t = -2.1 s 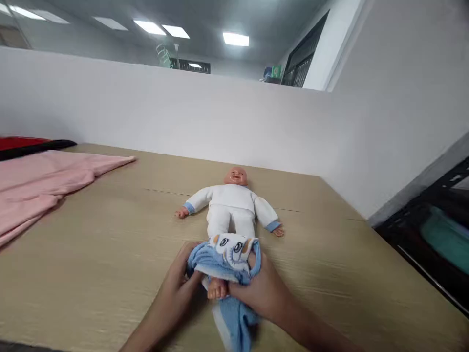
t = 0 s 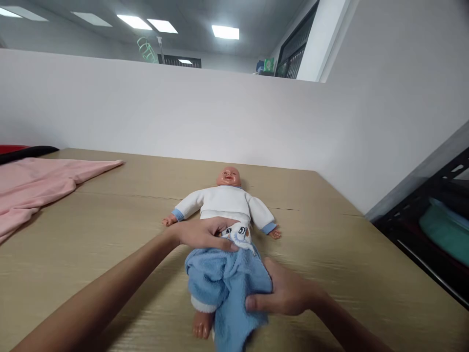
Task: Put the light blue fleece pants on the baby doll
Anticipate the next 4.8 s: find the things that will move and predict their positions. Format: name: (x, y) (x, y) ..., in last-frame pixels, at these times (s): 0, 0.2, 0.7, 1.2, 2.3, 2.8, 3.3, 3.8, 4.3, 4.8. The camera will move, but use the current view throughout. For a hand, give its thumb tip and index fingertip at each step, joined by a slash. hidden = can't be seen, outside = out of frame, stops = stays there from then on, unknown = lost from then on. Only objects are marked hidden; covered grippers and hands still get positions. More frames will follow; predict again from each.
light blue fleece pants: (229, 279) (232, 279) (240, 283) (239, 280) (248, 297) (251, 313) (239, 296) (235, 282) (227, 264) (222, 264)
left hand: (241, 252)/(244, 247) (236, 277)/(243, 262) (239, 299)/(250, 293) (236, 276)/(242, 280) (246, 301)/(260, 270) (244, 306)/(252, 271) (237, 297)/(251, 263) (227, 293)/(229, 259) (211, 239)/(213, 232) (203, 225)/(205, 226)

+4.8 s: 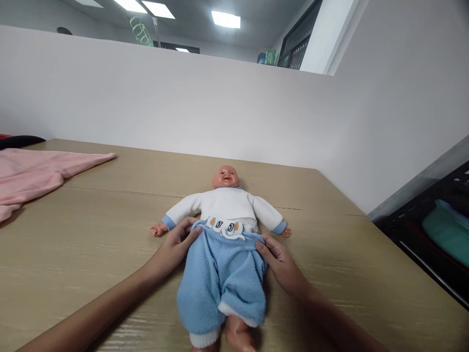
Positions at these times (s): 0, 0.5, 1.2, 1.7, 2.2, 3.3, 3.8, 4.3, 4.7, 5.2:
light blue fleece pants: (223, 269) (229, 269) (227, 261) (231, 247) (228, 248) (228, 244) (230, 242) (230, 238) (232, 243) (231, 242)
left hand: (203, 227)/(205, 227) (207, 239)/(212, 235) (212, 221)/(211, 218) (207, 216)/(205, 218) (204, 215)/(206, 218) (198, 216)/(200, 217) (206, 211)/(204, 215) (202, 209)/(204, 206) (203, 209)/(201, 215) (200, 204)/(201, 212)
right hand: (256, 242)/(251, 246) (264, 236)/(256, 231) (252, 233)/(252, 230) (254, 220)/(254, 217) (259, 218)/(250, 215) (263, 225)/(255, 216) (255, 215)/(257, 221) (261, 215)/(253, 212) (263, 214)/(260, 210) (260, 209)/(257, 210)

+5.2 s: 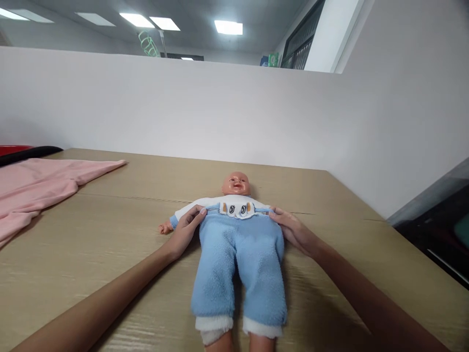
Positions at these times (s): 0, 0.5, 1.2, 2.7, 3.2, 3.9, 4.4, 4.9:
left hand: (207, 210)/(208, 218) (207, 212)/(208, 220) (207, 213)/(206, 220) (203, 215)/(205, 217) (200, 229)/(206, 222) (195, 219)/(200, 217) (197, 203)/(198, 207) (208, 200)/(208, 203)
right hand: (269, 215)/(266, 216) (274, 217)/(266, 218) (276, 216)/(276, 223) (201, 207)/(195, 204) (220, 199)/(203, 197) (218, 216)/(218, 212) (216, 206)/(216, 209) (222, 198)/(220, 204)

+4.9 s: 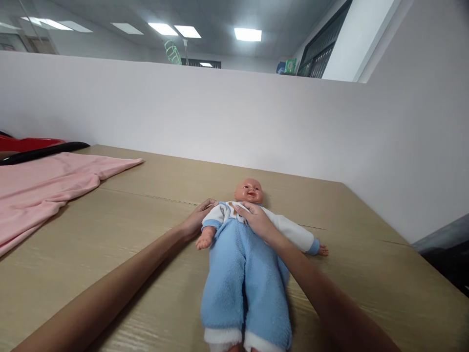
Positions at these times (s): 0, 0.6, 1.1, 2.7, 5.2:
left hand: (219, 205)/(219, 208) (231, 195)/(230, 199) (235, 195)/(233, 198) (279, 223)/(279, 216) (266, 210)/(272, 206)
right hand: (234, 205)/(231, 210) (241, 202)/(235, 204) (255, 208)/(261, 210) (308, 255)/(310, 237) unknown

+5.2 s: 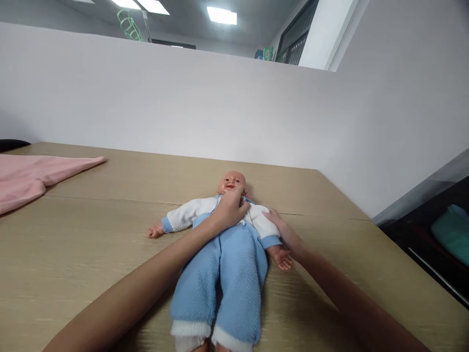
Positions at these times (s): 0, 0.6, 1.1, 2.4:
left hand: (245, 203)/(250, 199) (250, 201)/(251, 198) (258, 207)/(259, 203) (264, 220)/(265, 209)

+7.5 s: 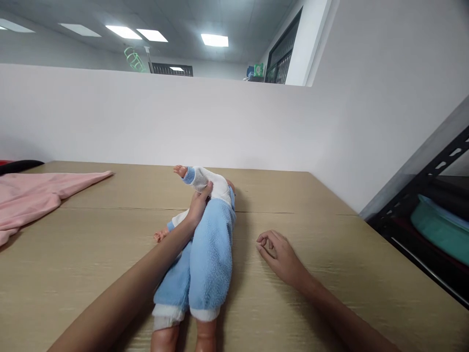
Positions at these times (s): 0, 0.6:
light blue fleece pants: (207, 246) (224, 260)
baby doll in white outfit: (211, 225) (226, 236)
left hand: (212, 181)/(218, 182) (254, 217)/(254, 201)
right hand: (261, 245)/(260, 245) (279, 224)/(273, 214)

